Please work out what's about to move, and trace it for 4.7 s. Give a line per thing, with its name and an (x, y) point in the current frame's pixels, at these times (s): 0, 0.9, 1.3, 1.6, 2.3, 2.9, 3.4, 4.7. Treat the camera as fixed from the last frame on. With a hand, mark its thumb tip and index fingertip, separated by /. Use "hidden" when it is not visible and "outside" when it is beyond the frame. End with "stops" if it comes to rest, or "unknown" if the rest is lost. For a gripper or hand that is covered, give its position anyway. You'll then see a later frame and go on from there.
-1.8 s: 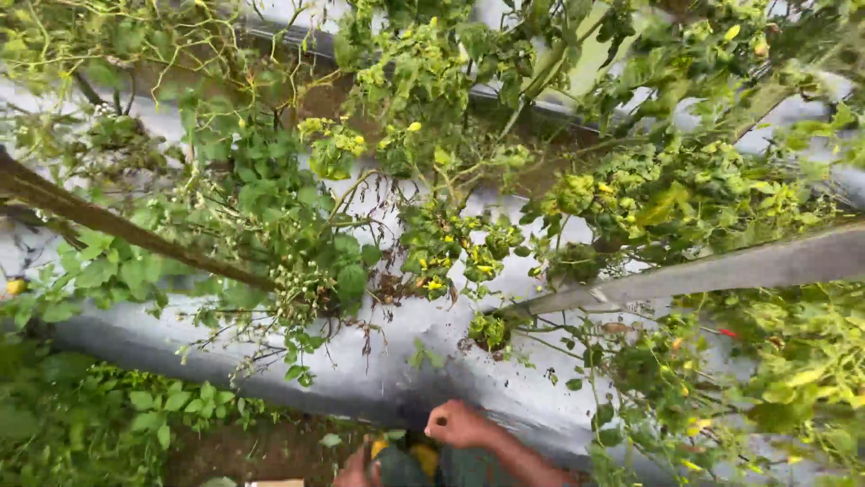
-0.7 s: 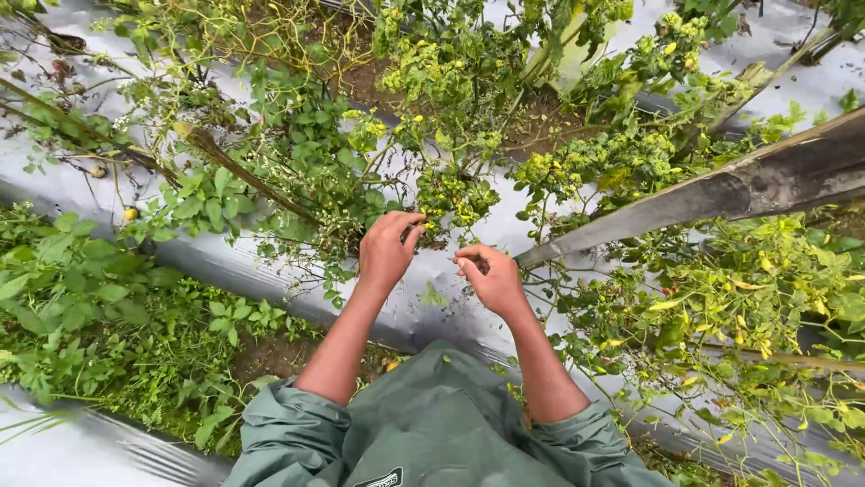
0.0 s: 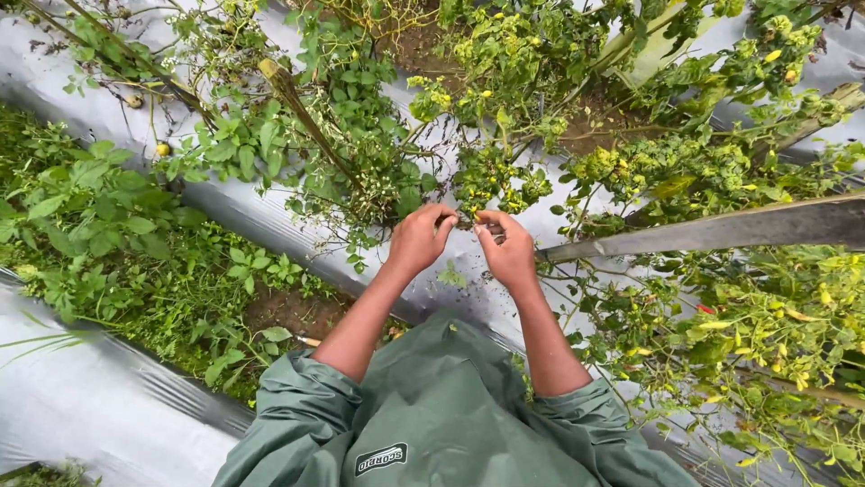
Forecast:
left hand: (453, 220)/(455, 218) (446, 213)/(449, 200) (465, 199)/(466, 181) (469, 186)/(471, 166) (487, 182)/(481, 168) (479, 188)/(484, 173) (481, 193)/(486, 179) (442, 175)/(447, 173)
right hand: (479, 229)/(479, 213) (489, 227)/(489, 210) (519, 185)/(518, 182) (494, 184)/(501, 179) (497, 197)/(499, 193) (523, 221)/(519, 216) (532, 314)/(529, 308) (592, 428)/(592, 419)

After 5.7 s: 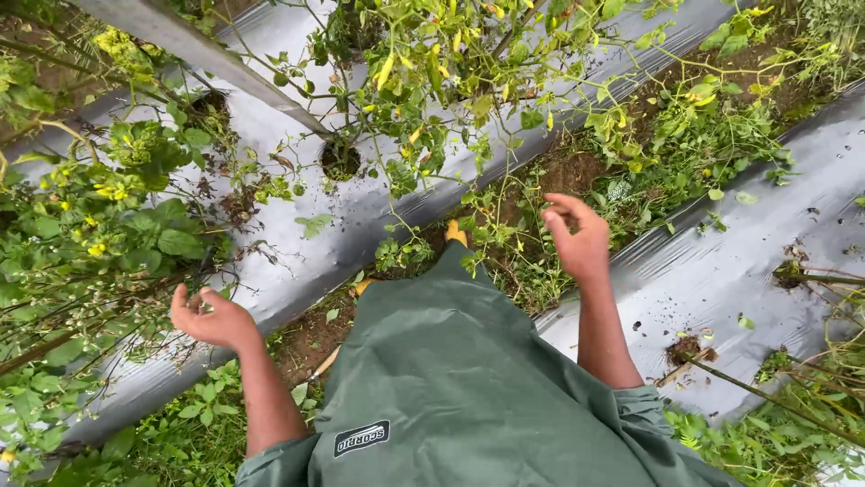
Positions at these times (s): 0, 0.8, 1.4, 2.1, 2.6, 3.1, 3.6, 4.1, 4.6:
small bunch of withered chili peppers: hidden (484, 204) (514, 180) (523, 164) (524, 164) (528, 165) (575, 136) (610, 129) (609, 142)
small yellowish chili pepper: hidden hidden hidden (390, 176) (408, 173) (432, 188) (470, 198) stops
left hand: (200, 290)/(179, 285) (483, 209)/(485, 197) (423, 174)/(418, 164) (413, 173)/(410, 173) (412, 176)/(411, 174) (436, 190)/(438, 185) (482, 200)/(468, 190) (480, 202)/(475, 196) (473, 201)/(471, 192)
right hand: (549, 216)/(547, 198) (492, 207)/(486, 201) (519, 172)/(517, 170) (530, 161)/(526, 157) (531, 160)/(527, 157) (537, 159)/(530, 159) (580, 140)/(577, 132) (615, 127)/(605, 128) (613, 130)/(603, 126)

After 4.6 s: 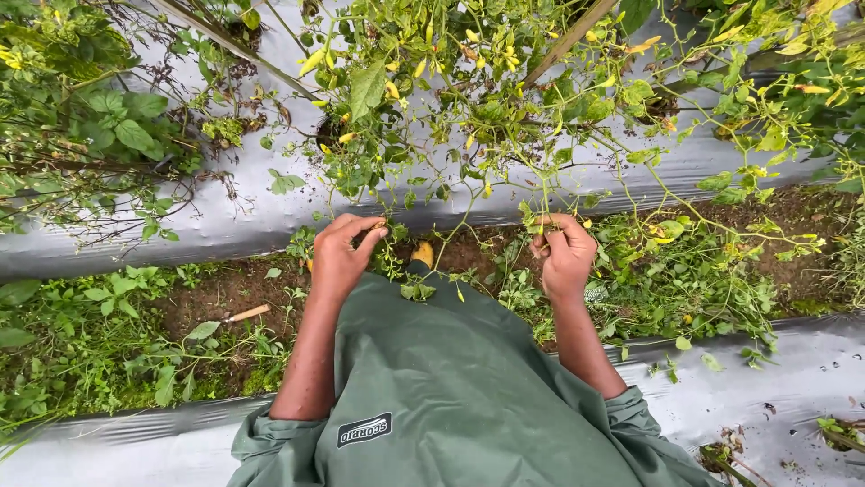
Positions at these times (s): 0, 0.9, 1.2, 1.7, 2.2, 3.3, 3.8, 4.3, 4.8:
left hand: (381, 231)/(383, 220) (330, 94)/(323, 86) (336, 99)/(328, 99) (339, 109)/(335, 119) (334, 149)/(334, 150) (320, 130)/(334, 134) (407, 128)/(409, 121) (451, 103)/(447, 102) (432, 111)/(438, 114)
right hand: (548, 231)/(538, 223) (594, 242)/(585, 241) (594, 249)/(582, 250) (670, 182)/(655, 178) (455, 62)/(461, 45) (484, 37)/(472, 59) (490, 36)/(481, 59) (504, 43)/(481, 12) (568, 220)/(558, 201)

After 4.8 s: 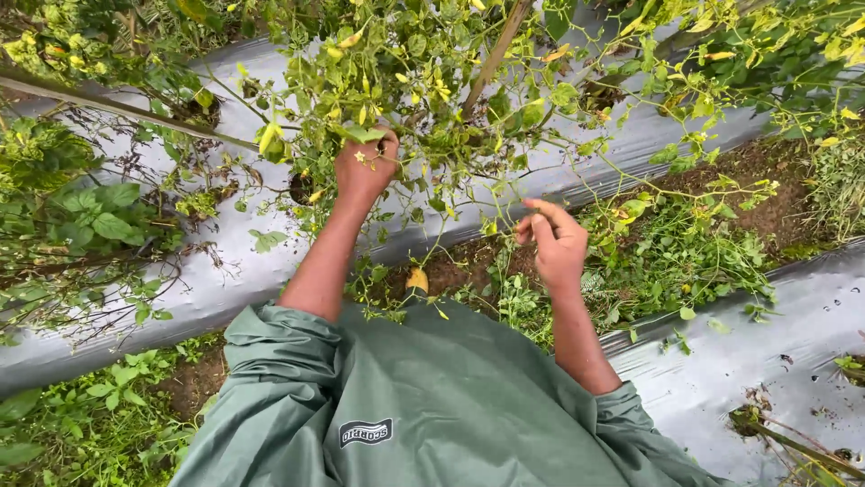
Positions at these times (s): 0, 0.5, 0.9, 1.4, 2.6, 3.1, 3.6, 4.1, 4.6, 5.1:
small bunch of withered chili peppers: hidden hidden hidden hidden (525, 378) (497, 416) (619, 373) hidden hidden hidden
left hand: (388, 145)/(395, 147) (386, 169)/(391, 162) (402, 170)/(399, 165) (406, 169)/(395, 162) (340, 177)/(346, 182) (275, 257)/(274, 261) (484, 296)/(484, 287) (497, 284)/(494, 269) (481, 278)/(476, 263) (445, 273)/(438, 260)
right hand: (535, 219)/(521, 204) (438, 185)/(436, 167) (451, 180)/(440, 172) (465, 184)/(454, 182) (536, 355)/(532, 342) (513, 399)/(509, 387) (627, 356)/(622, 347) (650, 320)/(643, 319) (665, 249)/(652, 249) (637, 164)/(628, 158)

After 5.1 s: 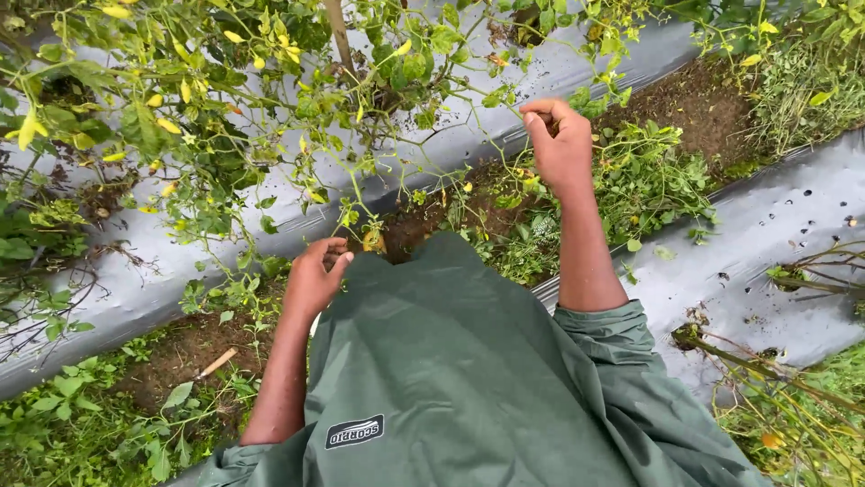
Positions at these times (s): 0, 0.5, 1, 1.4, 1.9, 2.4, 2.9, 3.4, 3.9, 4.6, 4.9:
small bunch of withered chili peppers: hidden hidden hidden hidden hidden hidden hidden hidden hidden (611, 160) (546, 164)
left hand: (351, 258)/(344, 243) (371, 259)/(361, 252) (378, 276)/(370, 272) (374, 283)/(365, 279) (381, 303)/(375, 302) (383, 309)/(378, 309) (379, 304)/(373, 303) (429, 232)/(421, 223) (453, 186)/(451, 186) (429, 200)/(438, 197) (440, 196)/(440, 183)
right hand: (533, 119)/(522, 113) (483, 64)/(484, 64) (494, 51)/(480, 64) outside (413, 8)/(402, 10) outside/(457, 3) (454, 3)/outside (453, 10)/(436, 12) (461, 9)/(441, 19) (591, 133)/(578, 134) (552, 152)/(541, 152)

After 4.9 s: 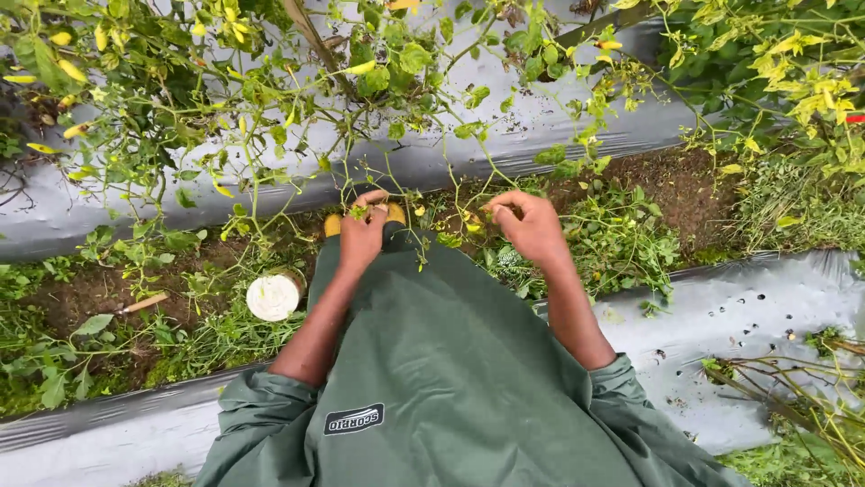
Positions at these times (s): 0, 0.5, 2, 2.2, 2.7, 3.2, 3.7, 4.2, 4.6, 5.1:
small bunch of withered chili peppers: (489, 216) hidden (496, 54) (490, 38) (495, 65) (505, 102) hidden hidden hidden hidden
left hand: (382, 213)/(387, 200) (450, 207)/(455, 200) (385, 229)/(388, 222) (366, 242)/(368, 236) (351, 246)/(355, 241) (348, 245)/(347, 235) (333, 252)/(335, 246) (293, 310)/(292, 308) (280, 345)/(281, 346) (315, 282)/(303, 270)
right hand: (498, 207)/(488, 204) (463, 217)/(463, 221) outside/(510, 3) outside (507, 17)/(502, 27) (509, 56)/(498, 57) outside outside outside (583, 16)/(567, 21)

